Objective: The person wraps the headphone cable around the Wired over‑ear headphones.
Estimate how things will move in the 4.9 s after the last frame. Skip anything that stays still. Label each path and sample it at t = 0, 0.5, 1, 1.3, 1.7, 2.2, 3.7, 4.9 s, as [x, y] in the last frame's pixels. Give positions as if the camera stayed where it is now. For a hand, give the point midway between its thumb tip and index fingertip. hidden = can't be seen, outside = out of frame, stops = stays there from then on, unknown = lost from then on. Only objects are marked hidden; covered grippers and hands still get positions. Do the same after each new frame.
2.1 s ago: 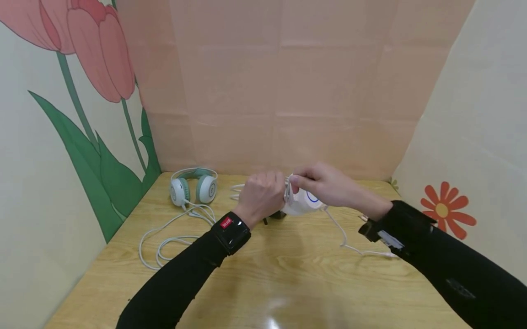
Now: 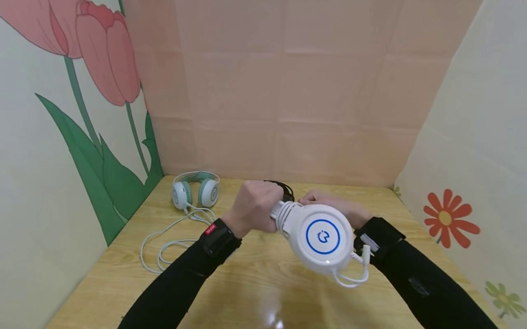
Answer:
white wired over-ear headphones: [313, 235] [310, 220] [301, 197] [298, 195] [292, 190] [288, 187] [264, 179] hidden
left hand: [292, 208] [285, 198] [281, 187] [277, 188] [272, 188] [269, 186] [249, 178] unknown

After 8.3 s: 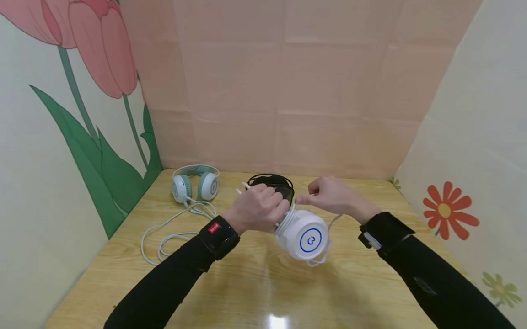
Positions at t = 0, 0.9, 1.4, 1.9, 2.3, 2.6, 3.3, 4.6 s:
white wired over-ear headphones: [300, 233] [307, 228] [306, 212] [295, 196] [286, 185] [281, 185] [285, 189] [296, 204]
left hand: [294, 209] [293, 205] [282, 193] [277, 184] [268, 180] [265, 179] [269, 183] [283, 197]
right hand: [322, 202] [311, 213] unknown

